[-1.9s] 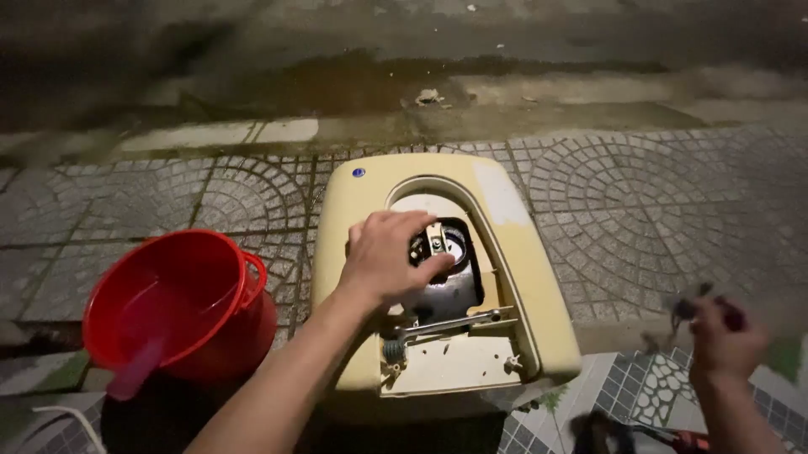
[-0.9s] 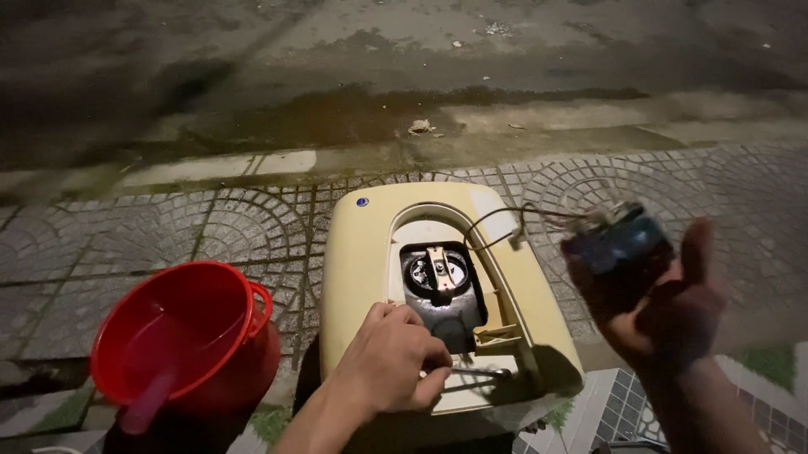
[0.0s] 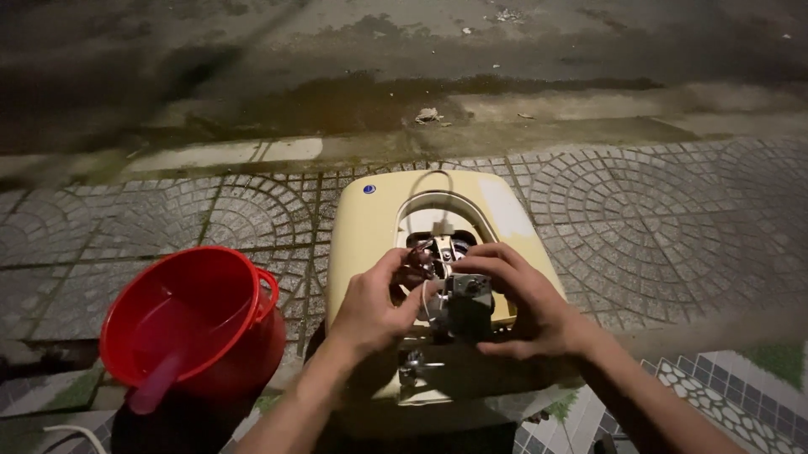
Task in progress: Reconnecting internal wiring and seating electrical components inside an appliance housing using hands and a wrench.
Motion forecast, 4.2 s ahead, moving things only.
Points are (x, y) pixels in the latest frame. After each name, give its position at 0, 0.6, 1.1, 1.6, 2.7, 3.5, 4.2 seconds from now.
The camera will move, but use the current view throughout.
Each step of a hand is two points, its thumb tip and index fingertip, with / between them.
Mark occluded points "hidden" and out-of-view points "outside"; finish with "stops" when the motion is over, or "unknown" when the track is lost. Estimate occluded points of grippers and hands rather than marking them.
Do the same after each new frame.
left hand: (440, 284)/(426, 264) (424, 290)/(407, 270) (413, 294)/(401, 267) (394, 291)/(397, 250) (424, 315)/(432, 313) (382, 291)/(407, 270) (399, 267)/(409, 245)
right hand: (474, 350)/(459, 260) (468, 344)/(452, 268) (470, 349)/(453, 262) (471, 341)/(454, 271) (468, 341)/(456, 280) (467, 335)/(444, 311) (471, 324)/(482, 290)

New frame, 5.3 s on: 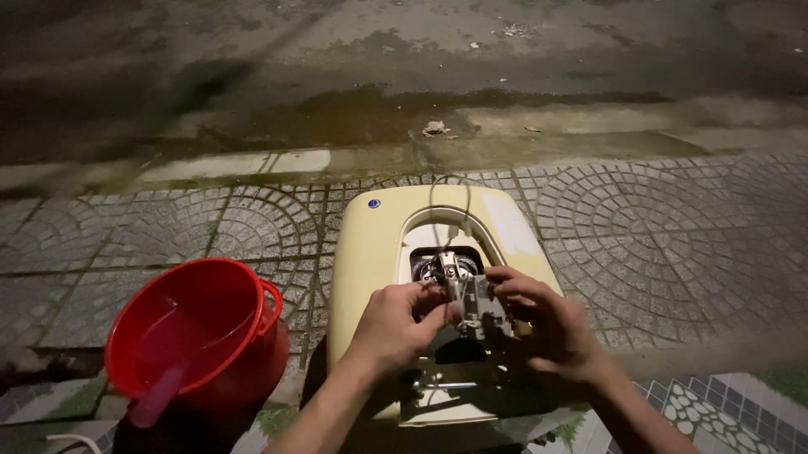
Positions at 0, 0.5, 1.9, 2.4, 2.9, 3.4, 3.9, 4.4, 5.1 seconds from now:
grey thermostat module with attached wires: (480, 306) (472, 317) (459, 329) stops
left hand: (465, 307)/(455, 312) (458, 324)/(459, 289) (399, 279)/(403, 244) (462, 332)/(468, 281) (461, 352)/(467, 295) (461, 356)/(465, 299) (465, 361)/(470, 300) (468, 368)/(470, 301) (437, 282)/(427, 252)
right hand: (524, 369)/(498, 294) (490, 352)/(487, 313) (476, 365)/(467, 296) (494, 370)/(483, 317) (500, 350)/(486, 340) (492, 362)/(489, 354) (487, 358)/(488, 353) (492, 349)/(489, 338) (457, 292)/(440, 232)

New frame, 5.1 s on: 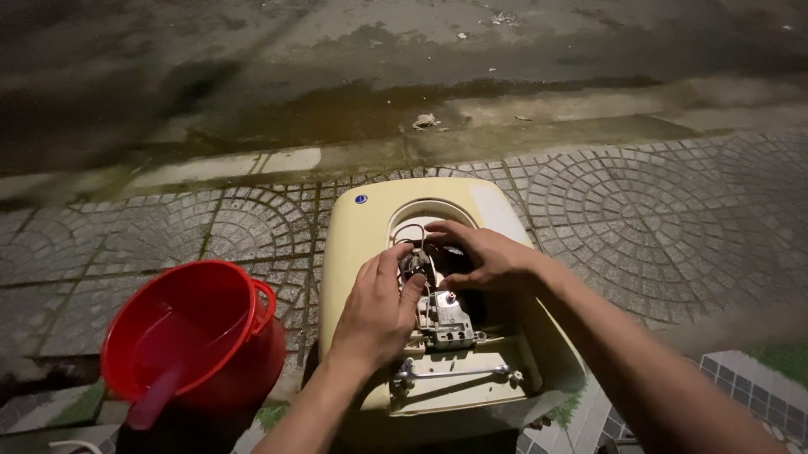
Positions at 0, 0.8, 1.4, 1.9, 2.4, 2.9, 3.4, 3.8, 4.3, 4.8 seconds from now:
silver combination wrench: (452, 373) (452, 373) (452, 373) (452, 373) (452, 373) (470, 366) (486, 359) (426, 259) (394, 255) (415, 269)
left hand: (419, 276)/(409, 247) (417, 276)/(412, 251) (419, 276)/(414, 252) (420, 277)/(415, 253) (421, 278)/(416, 254) (550, 388)/(545, 392) (471, 377)/(478, 364) (410, 258)/(433, 216) (390, 235)/(435, 244) (436, 263)/(400, 224)
right hand: (443, 285)/(424, 227) (437, 286)/(422, 229) (440, 270)/(437, 263) (439, 262)/(440, 261) (434, 267)/(438, 261) (433, 264)/(436, 258) (441, 266)/(435, 260) (453, 257)/(440, 243) (451, 264)/(439, 243) (448, 259)/(434, 238)

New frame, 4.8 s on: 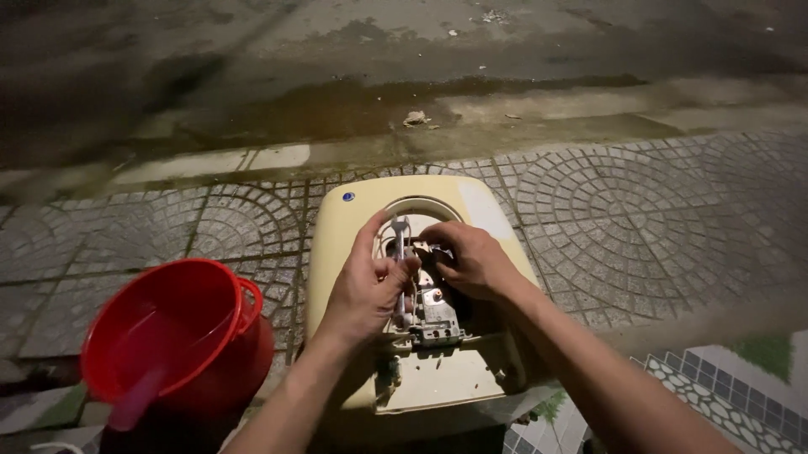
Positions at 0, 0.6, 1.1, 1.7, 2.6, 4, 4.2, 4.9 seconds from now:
silver combination wrench: (400, 267) (400, 239) (383, 226) (411, 223) (388, 223) (410, 230) (394, 226) (415, 233)
left hand: (421, 262)/(386, 222) (406, 238)/(409, 231) (410, 218)/(392, 221) (428, 234)/(424, 226) (414, 246)/(412, 240) (418, 249)/(421, 239) (407, 245)/(412, 236) (428, 252)/(419, 243)
right hand: (435, 257)/(421, 236) (437, 253)/(425, 247) stops

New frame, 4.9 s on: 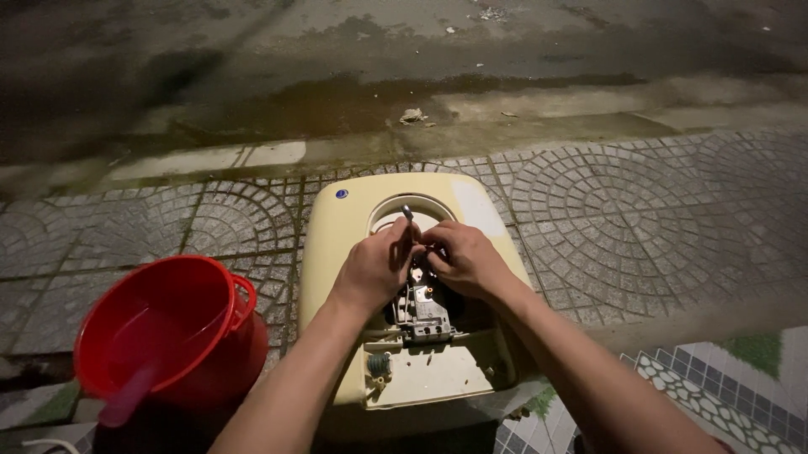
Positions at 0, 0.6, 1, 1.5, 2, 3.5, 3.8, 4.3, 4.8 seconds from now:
silver combination wrench: (409, 231) (404, 228) (407, 231) (418, 235) (415, 235) (422, 243) (423, 243) (408, 240) (400, 235)
right hand: (431, 256)/(421, 247) (431, 258)/(422, 247) (431, 258)/(422, 248) (431, 257)/(428, 250) (429, 259)/(428, 252) (426, 257)/(432, 254) (425, 257)/(430, 253) (417, 267)/(428, 256) (416, 262)/(432, 257)

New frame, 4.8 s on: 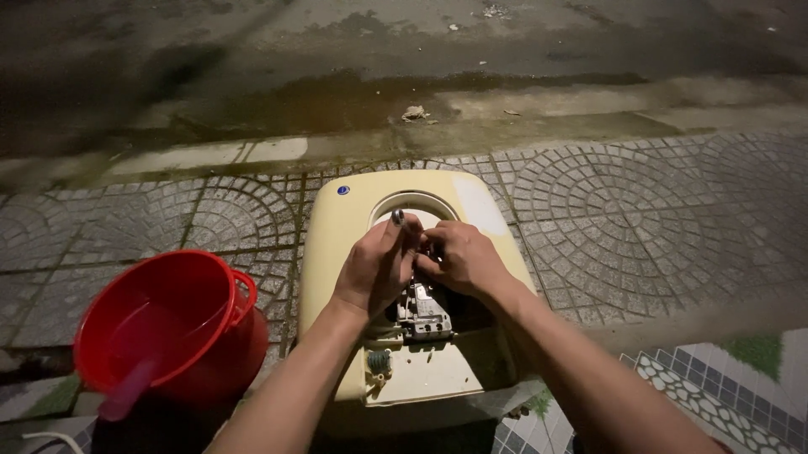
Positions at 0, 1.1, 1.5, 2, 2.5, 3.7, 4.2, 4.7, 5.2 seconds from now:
silver combination wrench: (401, 232) (418, 242) (415, 235) (401, 232) (386, 222) (408, 228) (409, 251) (410, 239) (385, 226)
left hand: (414, 239)/(417, 237) (428, 254)/(416, 244) (423, 253)/(417, 245) (413, 249)/(419, 240) (411, 224)/(400, 226) (416, 252)/(418, 246) (418, 265)/(421, 250) (419, 251)/(419, 246) (403, 245)/(406, 239)
right hand: (418, 259)/(434, 255) (427, 264)/(430, 256) (427, 263)/(426, 252) (419, 260)/(423, 242) (416, 261)/(419, 247) (449, 219)/(447, 212) (442, 222)/(444, 214) (431, 238)/(433, 229) (428, 254)/(425, 242)

